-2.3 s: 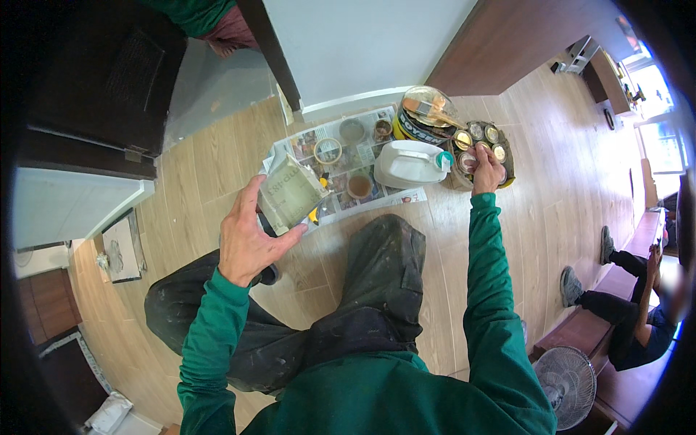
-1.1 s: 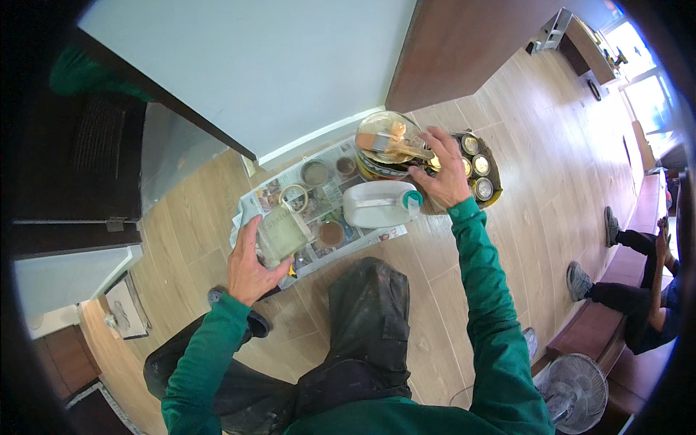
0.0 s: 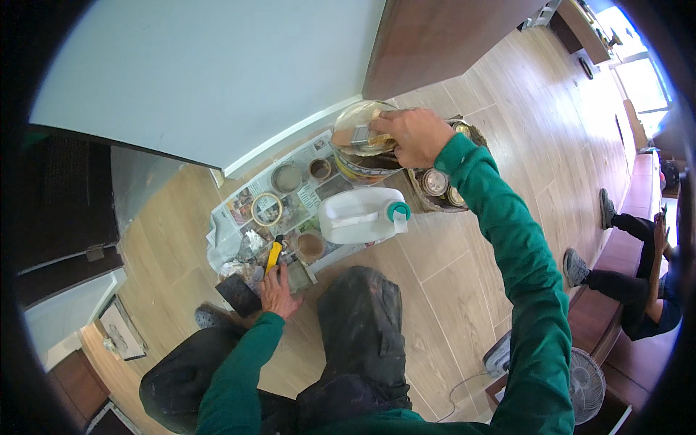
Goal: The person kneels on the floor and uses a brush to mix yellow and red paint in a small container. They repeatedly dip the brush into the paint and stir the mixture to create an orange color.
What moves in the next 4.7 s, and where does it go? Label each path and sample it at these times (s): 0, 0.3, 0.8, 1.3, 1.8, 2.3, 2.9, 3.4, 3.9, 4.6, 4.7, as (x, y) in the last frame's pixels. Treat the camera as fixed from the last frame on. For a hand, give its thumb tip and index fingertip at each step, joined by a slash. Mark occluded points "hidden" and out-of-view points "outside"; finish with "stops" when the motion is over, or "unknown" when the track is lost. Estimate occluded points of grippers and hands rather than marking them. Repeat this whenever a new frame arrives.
square translucent plastic container: (299, 276) hidden hidden hidden hidden (290, 287) (290, 287) (301, 269) (191, 301) (158, 301) (158, 295)
thin wooden-handled paintbrush: hidden hidden hidden hidden (379, 221) (222, 278) (323, 285) (353, 280) (327, 277) (316, 261) (310, 262)
round clear cup of amber liquid: (310, 246) (310, 246) (310, 246) (310, 246) (310, 246) (310, 246) (310, 246) (310, 246) (312, 243) (288, 235) (276, 241)
clear round lid with wide paintbrush: (365, 128) (364, 129) (365, 127) (364, 129) (370, 135) (371, 134) (362, 147) stops
left hand: (298, 293)/(281, 265) (320, 239)/(315, 215) (416, 202)/(403, 157) (417, 212)/(402, 162) (393, 309)/(389, 237) (294, 350)/(237, 291) (338, 356)/(326, 330) (308, 287)/(291, 256) (207, 324)/(170, 280) (189, 322)/(133, 283) (190, 319)/(135, 279)
right hand: (406, 149)/(379, 129) (403, 147)/(378, 131) (395, 149)/(380, 131) (395, 153)/(377, 130) (408, 158)/(378, 138) (409, 165)/(384, 131) (325, 291)/(318, 277) (359, 276)/(354, 272) (340, 241)/(328, 255) (303, 236)/(308, 239) (294, 240)/(301, 240)

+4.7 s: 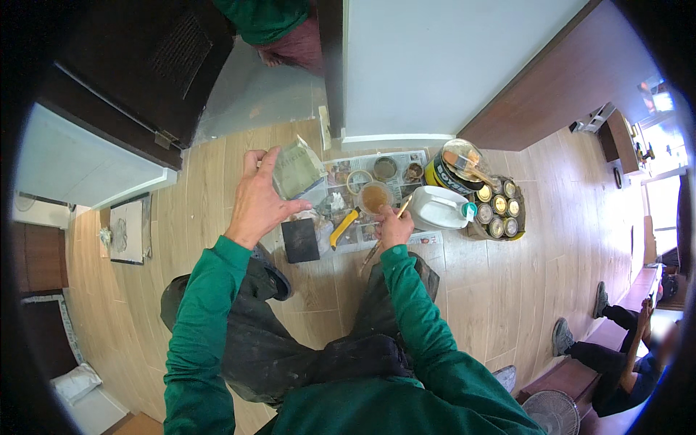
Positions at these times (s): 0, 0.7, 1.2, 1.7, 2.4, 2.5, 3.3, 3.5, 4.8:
square translucent plastic container: (297, 170) (350, 187) (357, 184) (353, 178) (352, 180) (352, 180) (304, 166) (297, 171) (360, 190)
thin wooden-handled paintbrush: (388, 228) (416, 141) (383, 160) (370, 153) (374, 157) (374, 156) (401, 193) (401, 201) (443, 229)
round clear cup of amber liquid: (374, 199) (389, 153) (369, 139) (360, 127) (366, 130) (366, 132) (383, 196) (385, 200) hidden
left hand: (304, 206)/(276, 149) (349, 226)/(330, 165) (360, 219)/(333, 158) (359, 210)/(329, 150) (357, 212)/(328, 153) (357, 212)/(328, 153) (314, 200)/(281, 143) (306, 207)/(274, 149) (358, 227)/(343, 159)
right hand: (385, 206)/(388, 209) (409, 151)/(421, 145) (393, 156)/(395, 152) (386, 145)/(382, 140) (388, 151)/(385, 144) (387, 150)/(388, 143) (390, 199)/(396, 199) (388, 203)/(396, 207) (431, 219)/(416, 205)

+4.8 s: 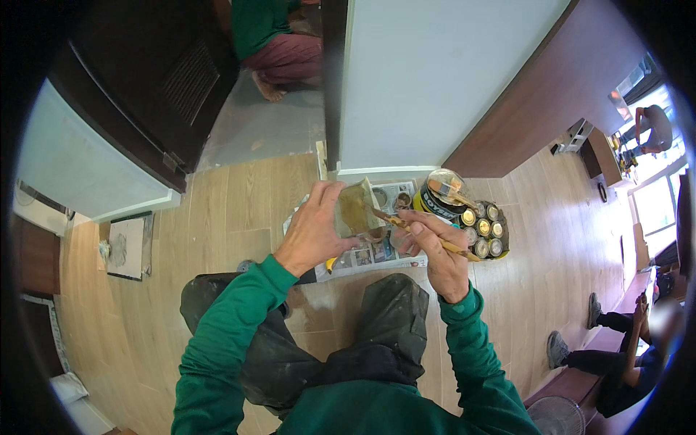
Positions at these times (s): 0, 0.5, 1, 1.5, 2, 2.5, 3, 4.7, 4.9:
square translucent plastic container: (357, 209) (358, 212) (353, 206) (346, 199) (345, 198) (343, 199) (345, 202) (320, 216) (324, 230)
thin wooden-handled paintbrush: (426, 235) (415, 242) (417, 247) (415, 259) (421, 260) (416, 264) (410, 266) (434, 317) (460, 308)
left hand: (355, 242)/(343, 183) (356, 244)/(346, 187) (352, 238)/(335, 183) (348, 231)/(329, 175) (347, 230)/(326, 174) (346, 231)/(328, 176) (347, 232)/(328, 178) (328, 241)/(318, 195) (333, 253)/(324, 211)
right hand: (416, 226)/(403, 218) (401, 240)/(393, 224) (414, 245)/(403, 233) (408, 255)/(402, 238) (413, 263)/(410, 243) (410, 274)/(407, 253) (405, 277)/(402, 255) (422, 316)/(424, 320) (450, 310)/(449, 309)

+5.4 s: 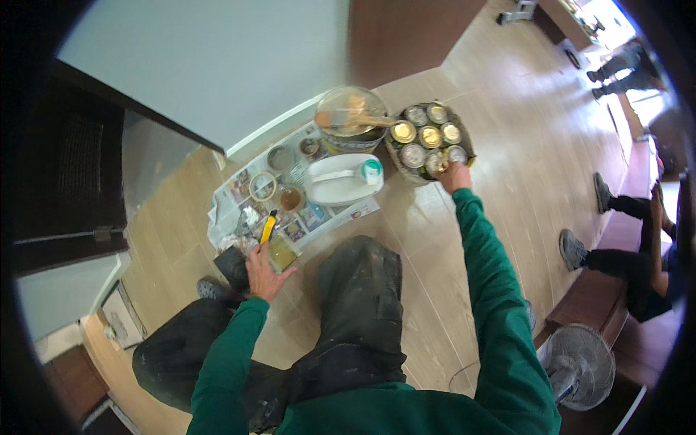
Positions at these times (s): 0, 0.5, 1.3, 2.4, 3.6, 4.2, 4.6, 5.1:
square translucent plastic container: (281, 253) (294, 238) stops
thin wooden-handled paintbrush: (444, 166) (444, 132) (437, 129) (450, 134) (450, 187) (443, 214) (441, 212) (455, 208)
paint-stained putty knife: (249, 221) (249, 221) (249, 221) (247, 230) (441, 180) (444, 174) (444, 170) (444, 199)
left hand: (293, 270)/(264, 241) (306, 254)/(279, 228) (290, 252)/(265, 224) (246, 238)/(237, 226) (232, 242)/(229, 233) (215, 269)/(213, 260) (217, 271)/(212, 259) (220, 273)/(214, 260)
right hand: (433, 171)/(444, 166) (436, 145)/(447, 137) (428, 149)/(440, 129) (438, 146)/(451, 130) (436, 182)/(433, 192) (447, 172)/(438, 180) (448, 169)/(439, 178) (444, 196)/(438, 210)

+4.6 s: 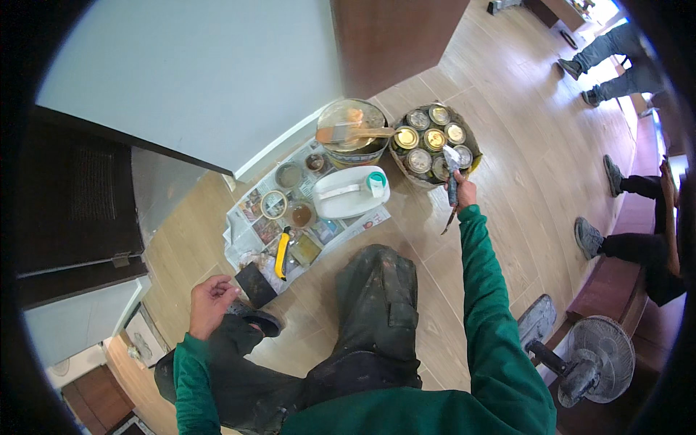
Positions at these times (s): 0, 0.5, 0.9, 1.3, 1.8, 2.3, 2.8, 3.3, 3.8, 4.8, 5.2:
thin wooden-handled paintbrush: (452, 214) (466, 209) (477, 189) (454, 217) (457, 211) (454, 210) (454, 210) (453, 209) (449, 205) (444, 220) (441, 210)
paint-stained putty knife: (451, 172) (454, 201) (469, 186) (458, 169) (460, 164) (457, 164) (457, 164) (457, 165) (458, 163) (431, 169) (433, 154)
left hand: (236, 291)/(230, 280) (238, 293)/(231, 281) (239, 294)/(232, 281) (243, 293)/(235, 280) (246, 293)/(237, 280) (247, 293)/(238, 280) (248, 293)/(239, 280) (250, 293)/(243, 281) (254, 295)/(242, 279) (256, 299)/(244, 282) (255, 301)/(244, 285)
right hand: (456, 170)/(448, 180) (454, 198)/(449, 212) (466, 182)/(464, 197) (456, 163)/(454, 179) (456, 157)/(459, 172) (454, 158)/(457, 172) (453, 159)/(454, 172) (453, 159)/(452, 168) (458, 160)/(451, 166) (431, 163)/(428, 175) (431, 148)/(437, 162)

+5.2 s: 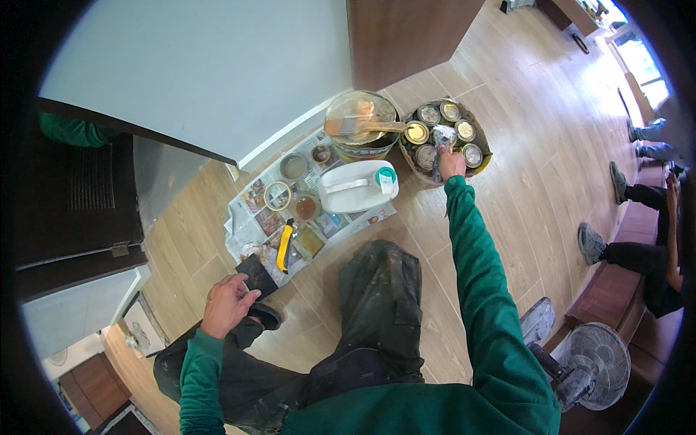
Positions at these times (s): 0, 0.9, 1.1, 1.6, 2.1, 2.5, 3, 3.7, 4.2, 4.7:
thin wooden-handled paintbrush: (447, 207) (442, 186) (467, 204) (459, 221) (455, 205) (478, 229) (458, 200) (452, 232) (459, 226) (461, 226)
paint-stained putty knife: (442, 150) (448, 144) (466, 152) (456, 172) (460, 165) (474, 182) (447, 196) (447, 194) (462, 188) (464, 187)
right hand: (440, 144)/(445, 159) (449, 136)/(441, 142) (465, 149)/(460, 162) (455, 166)/(450, 179) (461, 158)/(456, 163) (474, 175)/(468, 189) (446, 189)/(443, 206) (449, 186)/(442, 195) (459, 178)/(453, 185) (460, 177)/(454, 184)

